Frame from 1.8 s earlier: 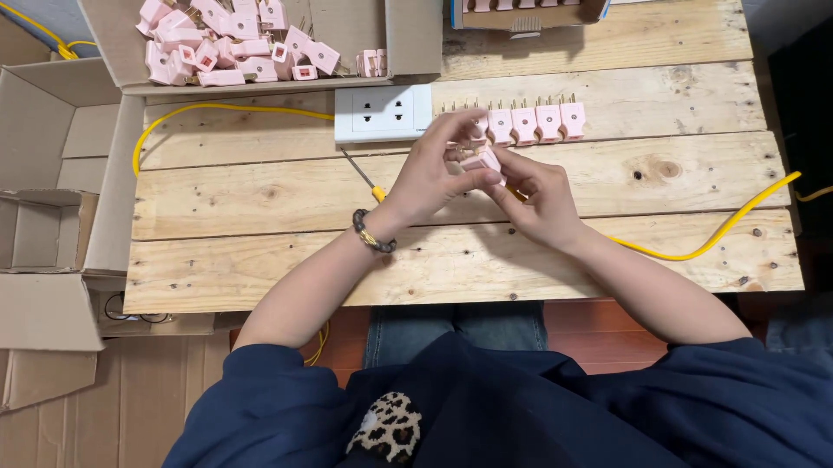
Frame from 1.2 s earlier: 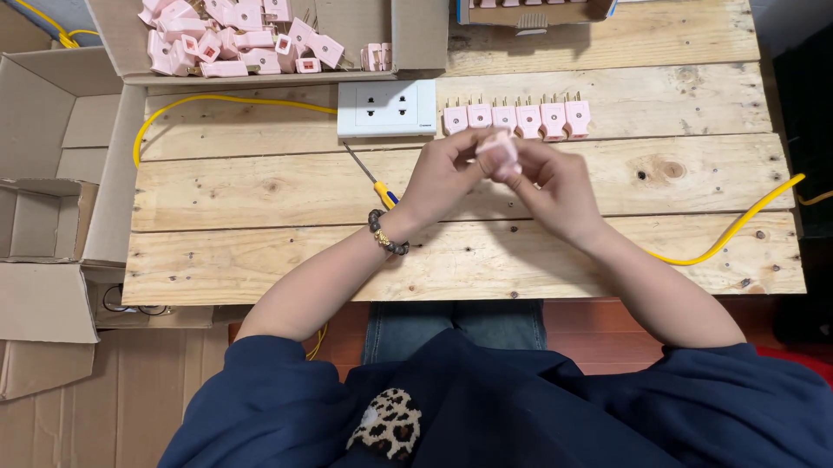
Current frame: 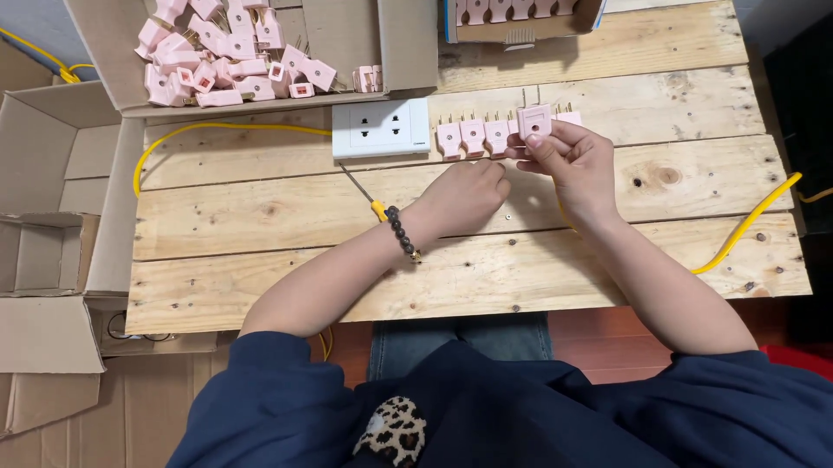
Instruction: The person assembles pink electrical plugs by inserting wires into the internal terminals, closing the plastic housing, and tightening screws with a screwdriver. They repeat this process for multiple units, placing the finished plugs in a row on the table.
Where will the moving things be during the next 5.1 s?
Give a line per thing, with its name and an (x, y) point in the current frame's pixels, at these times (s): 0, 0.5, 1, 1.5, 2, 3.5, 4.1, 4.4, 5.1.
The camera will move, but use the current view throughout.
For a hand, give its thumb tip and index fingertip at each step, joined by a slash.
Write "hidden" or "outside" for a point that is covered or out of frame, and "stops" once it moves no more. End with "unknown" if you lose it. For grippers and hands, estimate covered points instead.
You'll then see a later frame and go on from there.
pink plug with yellow cable: (535, 124) (515, 137) (509, 141) (525, 129) (538, 114) (514, 136) (515, 136) (513, 139) (521, 131)
yellow and blue screwdriver: (374, 204) (374, 204) (374, 204) (374, 204) (374, 204) (374, 204) (374, 204) (359, 199) (427, 195)
left hand: (491, 188)/(493, 189) (507, 148)/(515, 149) (506, 145)/(493, 104) (483, 119)/(467, 91) (505, 214)/(500, 219) (503, 139)/(510, 138) (391, 252)/(404, 235) (375, 239)/(384, 228) (423, 206)/(423, 187)
right hand: (527, 137)/(525, 127) (509, 151)/(507, 137) (503, 156)/(505, 129) (516, 146)/(508, 125) (534, 130)/(526, 123) (512, 150)/(513, 130) (514, 152)/(511, 143) (510, 154)/(507, 147) (517, 146)/(515, 135)

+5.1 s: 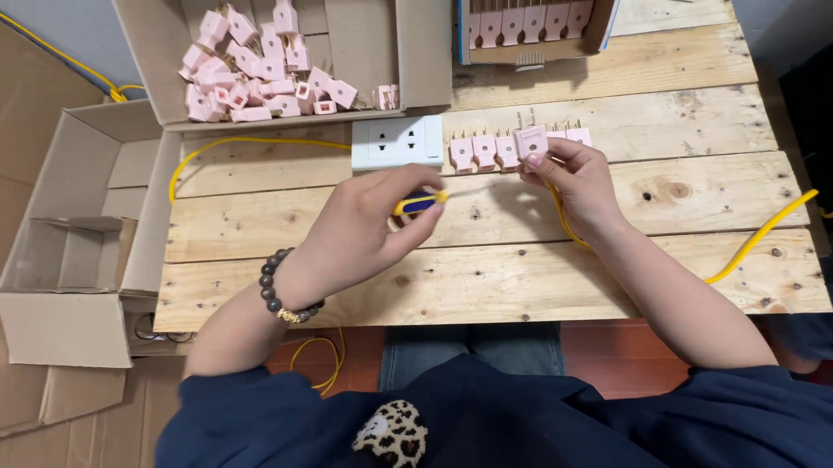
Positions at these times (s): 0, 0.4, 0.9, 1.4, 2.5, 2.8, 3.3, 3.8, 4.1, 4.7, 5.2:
pink plug with yellow cable: (531, 143) (550, 132) (545, 134) (539, 137) (521, 152) stops
yellow and blue screwdriver: (439, 196) (497, 172) (507, 168) (504, 167) (485, 178) (483, 178) (488, 184) (485, 170) (480, 169) (476, 173) (471, 173)
left hand: (435, 208)/(435, 190) (504, 181)/(496, 171) (513, 182)/(503, 176) (522, 195)/(500, 174) (495, 184)/(496, 176) (482, 183)/(505, 155) (514, 197)/(541, 172) (482, 175)/(520, 148) (472, 167)/(503, 141) (492, 174)/(524, 161) (493, 174)/(498, 139)
right hand: (527, 157)/(526, 147) (544, 145)/(545, 134) (540, 148)/(541, 138) (534, 151)/(541, 137) (526, 164)/(534, 150) (518, 168)/(526, 155) stops

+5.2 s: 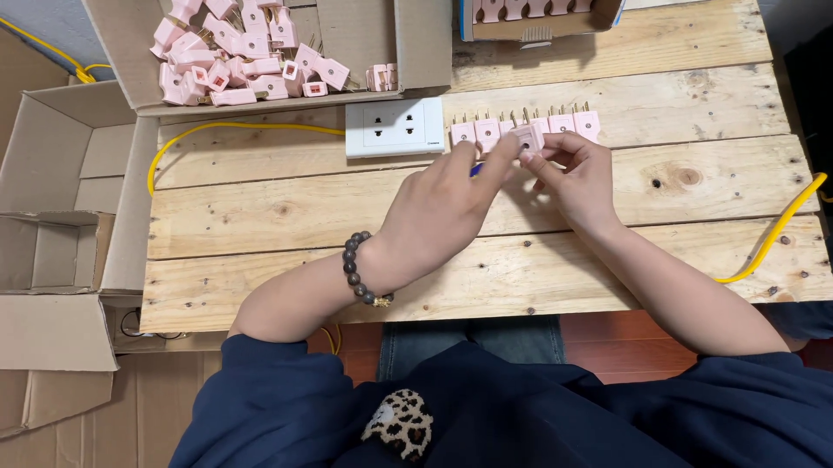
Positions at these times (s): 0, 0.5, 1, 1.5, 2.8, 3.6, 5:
pink plug with yellow cable: (527, 139) (525, 142) (552, 105) (545, 111) (528, 125) (497, 109) (433, 169)
yellow and blue screwdriver: (479, 166) (494, 165) (511, 219) (437, 218) stops
white power socket box: (394, 126) (394, 126) (394, 126) (396, 128) (425, 189) (422, 203) (424, 190)
left hand: (502, 167)/(509, 129) (495, 170)/(534, 150) (474, 214)/(506, 209) (422, 177)/(424, 130) (431, 223)/(448, 184) (493, 105)/(487, 103) (440, 181)/(438, 161)
right hand: (524, 158)/(530, 146) (529, 158)/(533, 145) (553, 118)/(552, 112) (550, 122)/(547, 104) (536, 133)/(531, 108) (504, 222)/(521, 211) (440, 217)/(447, 163)

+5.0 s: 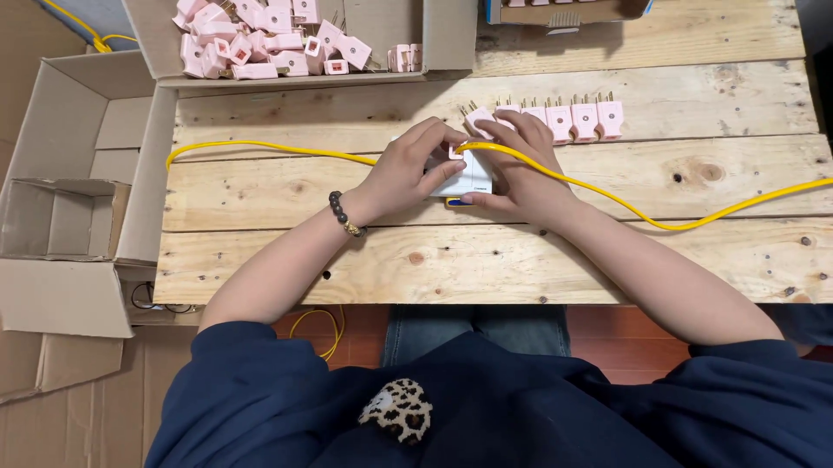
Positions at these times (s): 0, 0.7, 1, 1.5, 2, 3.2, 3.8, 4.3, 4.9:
pink plug with yellow cable: (457, 151) (456, 153) (457, 156) (456, 155) (456, 155) (437, 134) (423, 135) stops
left hand: (463, 164)/(462, 143) (461, 166)/(465, 144) (462, 167)/(468, 142) (466, 164)/(467, 139) (465, 164)/(464, 142) (446, 140)/(443, 118) (432, 141)/(423, 123) (432, 148)/(424, 129) (431, 148)/(424, 128)

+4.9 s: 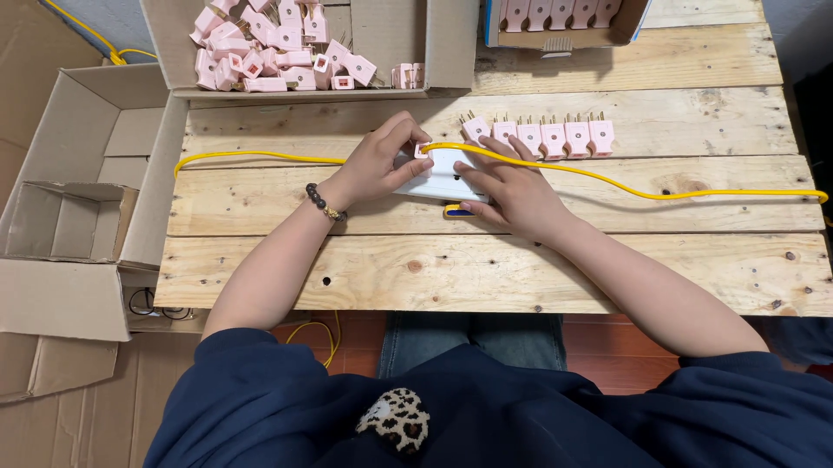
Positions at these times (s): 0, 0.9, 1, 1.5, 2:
pink plug with yellow cable: (423, 151) (425, 152) (424, 152) (409, 138) (420, 155)
white power socket box: (440, 175) (436, 177) (437, 177) (417, 175) (427, 133)
left hand: (432, 161)/(425, 142) (432, 161)/(429, 144) (431, 160)/(429, 143) (426, 142)/(406, 121) (432, 163)/(417, 146)
right hand: (461, 207)/(457, 169) (466, 200)/(448, 180) (466, 200)/(448, 182) (437, 199)/(422, 176) (436, 175)/(420, 159)

